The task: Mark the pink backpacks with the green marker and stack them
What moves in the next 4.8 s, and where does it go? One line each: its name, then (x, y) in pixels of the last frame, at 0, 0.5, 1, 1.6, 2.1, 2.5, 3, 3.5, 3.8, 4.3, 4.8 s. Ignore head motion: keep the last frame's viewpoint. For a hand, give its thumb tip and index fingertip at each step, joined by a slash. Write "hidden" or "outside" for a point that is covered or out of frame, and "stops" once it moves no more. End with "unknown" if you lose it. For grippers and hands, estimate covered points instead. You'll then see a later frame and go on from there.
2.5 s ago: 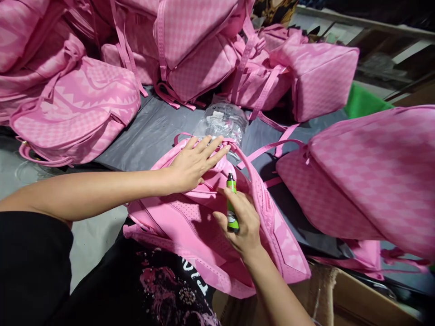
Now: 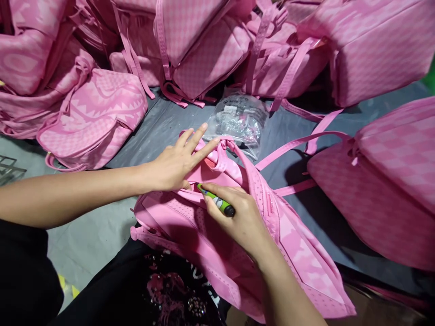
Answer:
pink patterned backpack: (238, 235) (244, 243) (241, 240) (238, 238) (227, 233) (215, 222) (205, 211) (209, 207) (210, 206) (212, 210) (190, 228)
green marker: (216, 200) (212, 200) (203, 209) (201, 201) (227, 199) hidden hidden hidden hidden (291, 142) (262, 167)
black card tag: hidden hidden hidden hidden hidden hidden hidden hidden hidden (256, 136) (204, 162)
left hand: (186, 180)/(217, 139) (181, 174)/(213, 139) (178, 174)/(200, 131) (180, 171)/(185, 126) (181, 171)/(189, 130) (177, 171)/(186, 132) (179, 171)/(191, 129) (200, 181)/(232, 145) (204, 176)/(230, 145) (204, 175)/(225, 145) (186, 162)/(193, 164)
right hand: (205, 195)/(198, 186) (203, 197)/(197, 188) (195, 208)/(186, 197) (193, 200)/(185, 190) (215, 194)/(203, 181) unknown

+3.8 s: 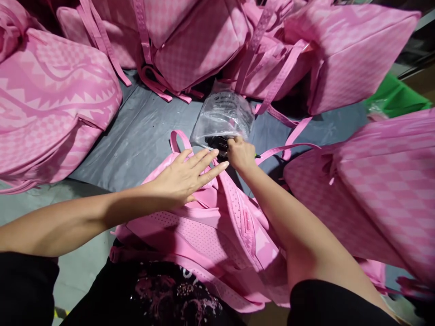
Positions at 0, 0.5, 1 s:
pink patterned backpack: (204, 235) (206, 240) outside
green marker: hidden (294, 174) (289, 240)
black card tag: hidden (255, 159) (210, 219)
left hand: (195, 195)/(225, 164) (196, 195)/(221, 164) (187, 226)/(196, 224)
right hand: (230, 145)/(228, 145) (258, 162)/(259, 163) (233, 225)/(234, 212)

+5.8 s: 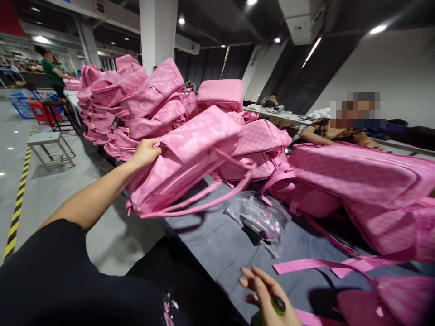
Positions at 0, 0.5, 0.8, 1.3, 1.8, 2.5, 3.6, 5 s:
pink patterned backpack: (185, 161) (203, 250) (202, 247) (202, 246) (205, 254) (204, 243) (202, 237) (217, 247)
green marker: (277, 303) (206, 262) (250, 287) (255, 316) (250, 312) (280, 312) (273, 299) outside
left hand: (165, 152)/(163, 154) (191, 237)/(204, 226) (186, 276)/(198, 267) (259, 277)/(252, 257) (243, 231)/(236, 211) (238, 265)/(238, 256) (238, 265)/(237, 259) (238, 269)/(225, 248)
right hand: (255, 274)/(251, 269) (212, 272)/(204, 255) (245, 278)/(251, 285) (245, 300)/(250, 310) (243, 299)/(249, 308) outside/(275, 287) (252, 270)/(249, 272) (273, 312)/(281, 285)

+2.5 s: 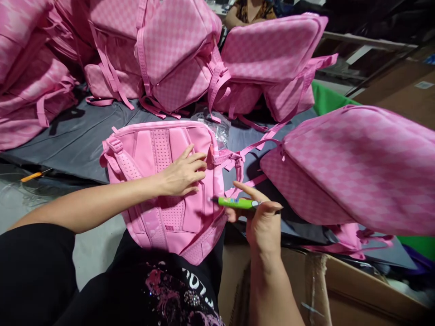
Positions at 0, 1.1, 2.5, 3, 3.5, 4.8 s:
pink patterned backpack: (167, 188) (164, 184) (168, 197) (203, 235) (202, 224) (189, 210)
green marker: (238, 204) (231, 195) (289, 258) (216, 217) (197, 218) (200, 169)
left hand: (201, 187)/(199, 179) (201, 187)/(199, 182) (197, 205)/(177, 191) (185, 179)/(193, 161) (187, 178)/(196, 152) (186, 172)/(194, 147)
right hand: (270, 198)/(231, 186) (212, 184)/(210, 187) (238, 230)/(240, 196) (202, 209)/(196, 197) (184, 211)/(182, 199) (197, 180)/(197, 161)

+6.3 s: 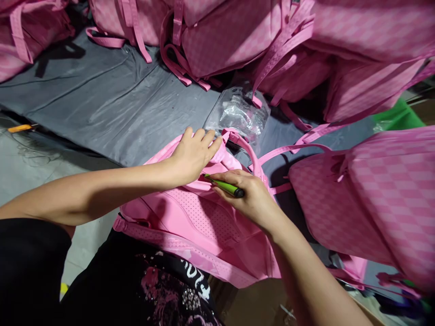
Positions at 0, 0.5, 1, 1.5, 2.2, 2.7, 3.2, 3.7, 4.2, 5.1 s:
pink patterned backpack: (200, 216) (204, 215) (206, 215) (203, 215) (203, 214) (197, 210) (198, 207) (213, 219) (218, 229) (207, 225)
green marker: (224, 187) (219, 186) (217, 185) (215, 184) (219, 189) (214, 186) (213, 185) (217, 192) (204, 195) (201, 192)
left hand: (204, 160)/(221, 137) (204, 159)/(221, 136) (203, 157)/(220, 137) (202, 158)/(219, 137) (201, 156)/(219, 137) (202, 156)/(218, 137) (202, 154)/(217, 136) (182, 172)/(217, 138) (169, 168)/(206, 142) (166, 176)/(202, 139)
right hand: (216, 187)/(207, 181) (214, 186)/(205, 179) (211, 185)/(205, 178) (207, 183)/(204, 178) (209, 183)/(208, 181) (205, 181)/(205, 179) (205, 179)/(203, 178) (205, 185)/(204, 186) (193, 195)/(192, 191) (188, 187)/(188, 185)

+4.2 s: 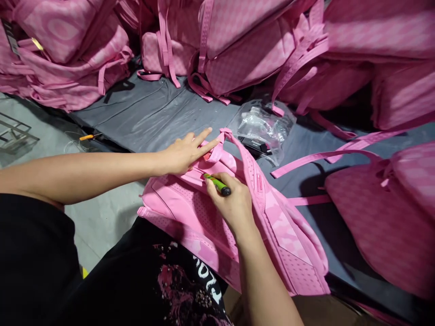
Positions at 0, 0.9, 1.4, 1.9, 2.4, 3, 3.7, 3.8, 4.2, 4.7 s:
pink patterned backpack: (231, 219) (221, 214) (234, 221) (236, 221) (228, 216) (225, 217) (223, 215) (221, 214) (209, 212) (216, 209)
green marker: (217, 184) (215, 181) (213, 184) (205, 180) (197, 175) (201, 177) (199, 177) (197, 175) (262, 170) hidden
left hand: (189, 163)/(221, 141) (186, 171)/(218, 140) (185, 163)/(209, 136) (182, 162)/(202, 135) stops
right hand: (207, 182)/(208, 181) (204, 176)/(204, 177) (204, 181)/(204, 181) (196, 178)/(196, 171) (192, 175)/(190, 168) (192, 175)/(189, 167) (195, 177)/(188, 167) (194, 177)/(187, 167) (246, 159)/(234, 157) (262, 141)/(262, 146)

